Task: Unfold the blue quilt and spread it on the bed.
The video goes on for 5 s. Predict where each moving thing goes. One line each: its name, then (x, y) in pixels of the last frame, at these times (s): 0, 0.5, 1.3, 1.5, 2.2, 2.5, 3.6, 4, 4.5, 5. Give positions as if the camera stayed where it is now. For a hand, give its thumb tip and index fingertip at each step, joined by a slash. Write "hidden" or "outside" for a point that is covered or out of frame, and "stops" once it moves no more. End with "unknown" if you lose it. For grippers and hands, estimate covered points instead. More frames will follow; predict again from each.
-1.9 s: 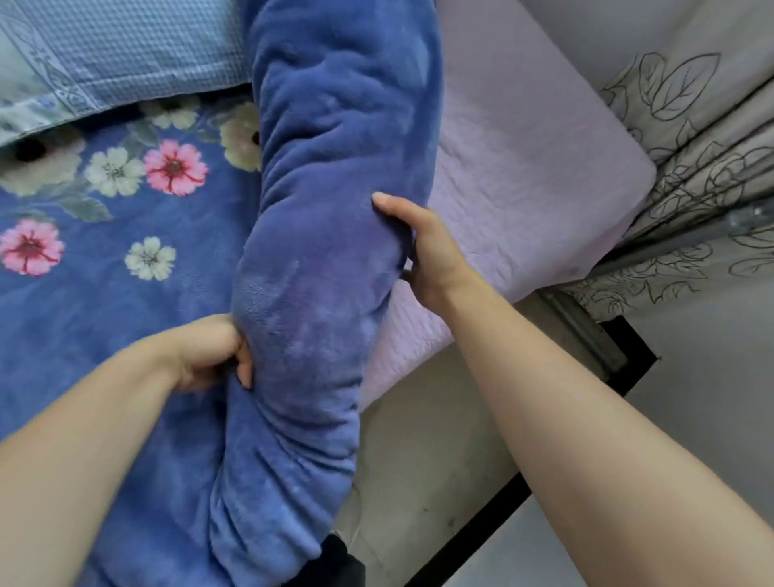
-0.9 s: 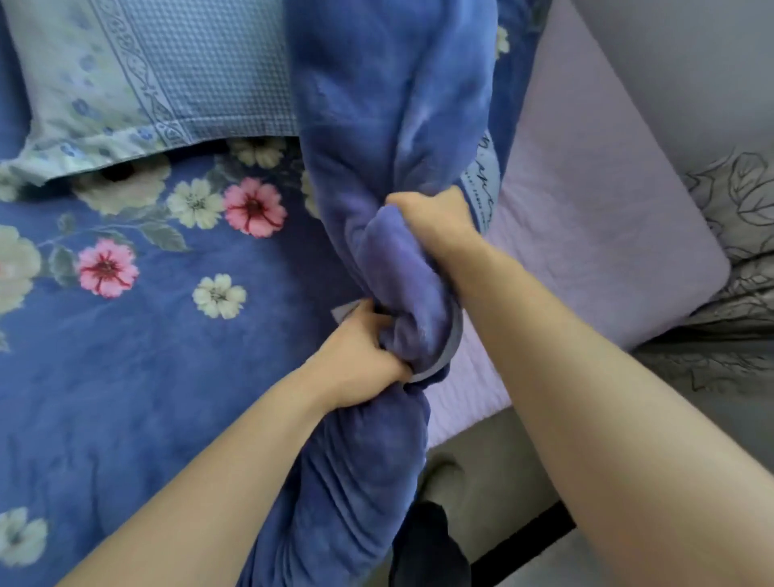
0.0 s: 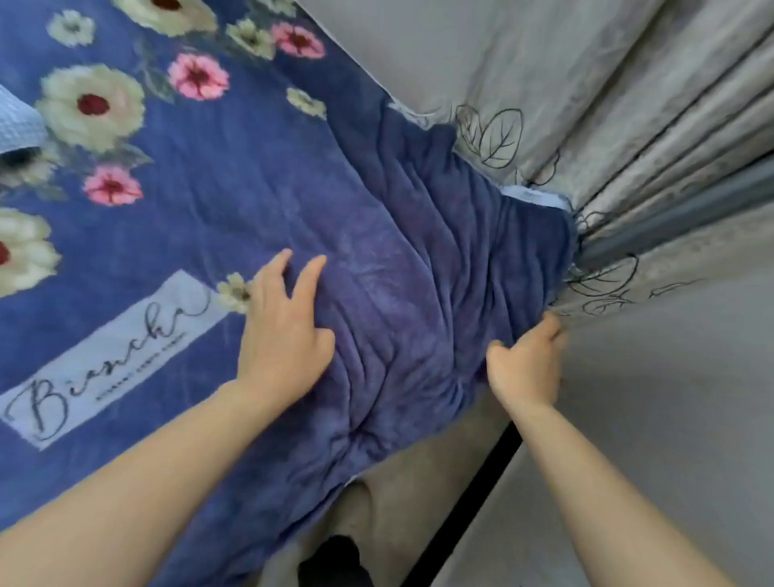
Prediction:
blue floral quilt: (242, 266) (276, 237) (255, 227) (255, 213) (184, 130) (231, 130) (287, 185) (300, 206) (307, 227) (271, 253)
left hand: (313, 326)/(309, 257) (311, 295)/(273, 221) (251, 167)/(214, 129) (201, 123)/(168, 83) (196, 116)/(174, 92) (176, 53)/(141, 9) (389, 161)/(373, 132) (444, 220)/(436, 181) (440, 283)/(456, 243) (338, 417)/(360, 352)
right hand: (499, 343)/(537, 318) (488, 259)/(481, 277) (455, 131)/(434, 98) (437, 136)/(420, 107) outside outside (471, 172)/(481, 157) (498, 257)/(481, 246) (483, 310)/(470, 338) (360, 397)/(349, 374)

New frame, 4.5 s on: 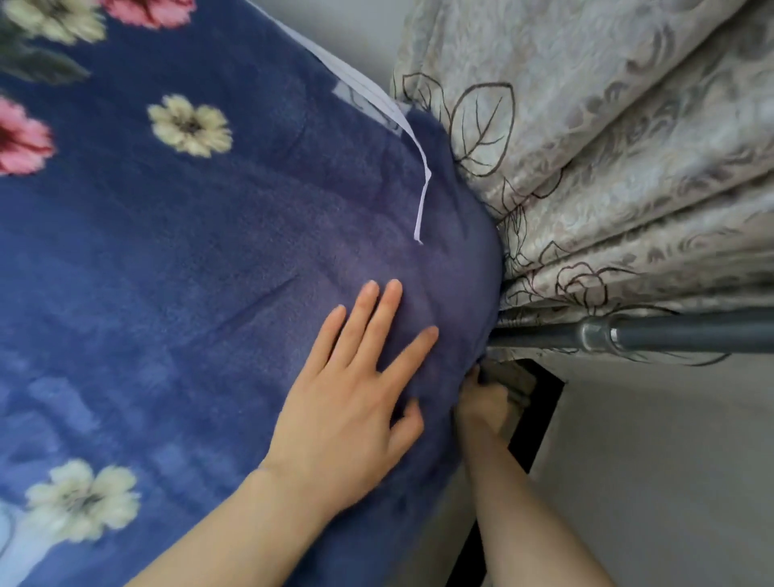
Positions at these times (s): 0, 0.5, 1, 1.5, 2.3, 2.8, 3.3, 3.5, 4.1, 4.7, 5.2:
blue floral quilt: (218, 278) (132, 402) (1, 580) outside outside outside hidden (239, 206) stops
left hand: (405, 396)/(421, 324) outside/(296, 554) outside outside unknown
right hand: (469, 358)/(457, 388) (321, 551)/(300, 523) outside outside unknown

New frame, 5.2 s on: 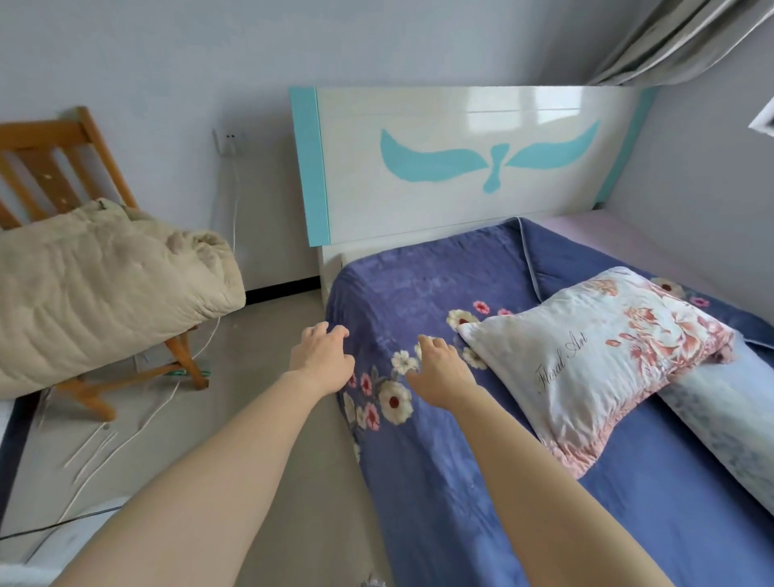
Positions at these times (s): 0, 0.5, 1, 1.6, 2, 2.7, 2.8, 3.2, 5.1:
blue floral quilt: (556, 448) (556, 448) (556, 448) (388, 300) (386, 293) (438, 266) (438, 266) (464, 263) (561, 236)
left hand: (344, 352)/(346, 328) (325, 272)/(325, 266) (310, 285)/(313, 288) (331, 326)/(330, 327) (320, 309)/(318, 308) (404, 254)/(406, 246) (418, 254)/(416, 245) (416, 246)/(423, 241) (513, 251)/(518, 233)
right hand: (411, 371)/(421, 346) (372, 279)/(379, 271) (338, 272)/(341, 266) (345, 278)/(344, 278) (342, 264)/(341, 266) (429, 271)/(442, 266) (442, 272)/(454, 267) (479, 265)/(497, 263) (598, 186)/(601, 189)

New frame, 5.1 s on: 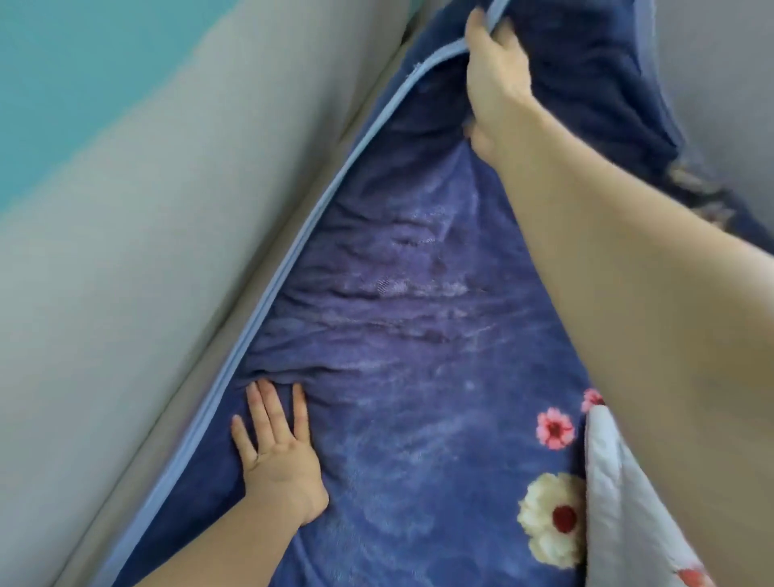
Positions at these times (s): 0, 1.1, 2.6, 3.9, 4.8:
blue floral quilt: (423, 339) (422, 352) (485, 191) (480, 137) (674, 574)
left hand: (307, 479)/(274, 387) (301, 473)/(273, 374) (451, 234)/(428, 191) (458, 243)/(438, 202) (451, 232)/(434, 185)
right hand: (467, 23)/(470, 20) (455, 311)/(482, 279) (568, 75)/(572, 76) (466, 48)/(473, 35) (555, 327)/(604, 314)

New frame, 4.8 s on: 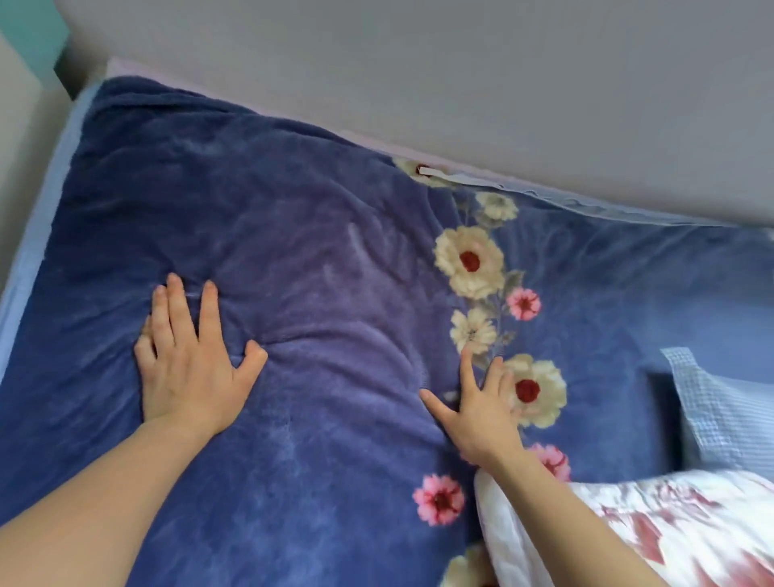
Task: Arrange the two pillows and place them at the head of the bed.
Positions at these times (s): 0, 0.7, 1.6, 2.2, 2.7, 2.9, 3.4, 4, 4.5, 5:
white pillow with red flowers: (653, 533) outside outside (201, 356) (161, 365) (104, 376) (134, 344) (161, 316) stops
light blue checked pillow: (726, 418) (726, 418) (726, 418) (726, 418) (726, 418) (726, 418) outside outside outside outside
left hand: (251, 337)/(202, 287) outside outside outside outside outside outside outside unknown
right hand: (423, 388)/(471, 343) outside outside outside/(443, 530) outside outside outside outside outside unknown

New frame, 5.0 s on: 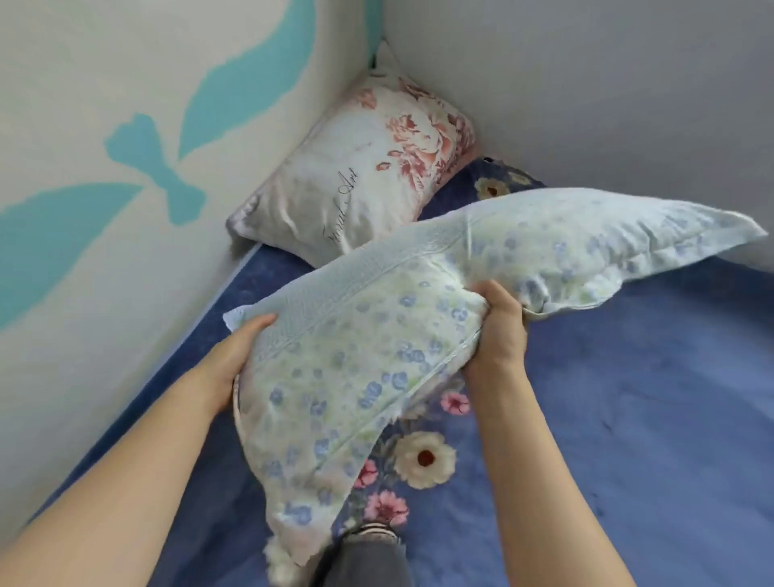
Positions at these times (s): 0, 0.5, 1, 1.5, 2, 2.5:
blue floral quilt: (544, 411) (544, 411) (544, 411) (544, 411) (248, 569) (277, 566)
light blue checked pillow: (435, 303) outside outside (6, 520) (38, 488) (4, 512)
left hand: (282, 311)/(291, 327) outside (3, 529)/(32, 520) (20, 568)/(40, 561) (12, 553)/(6, 568) outside
right hand: (461, 294)/(472, 296) (121, 435)/(182, 393) outside/(180, 575) outside outside/(144, 538) outside/(121, 542)

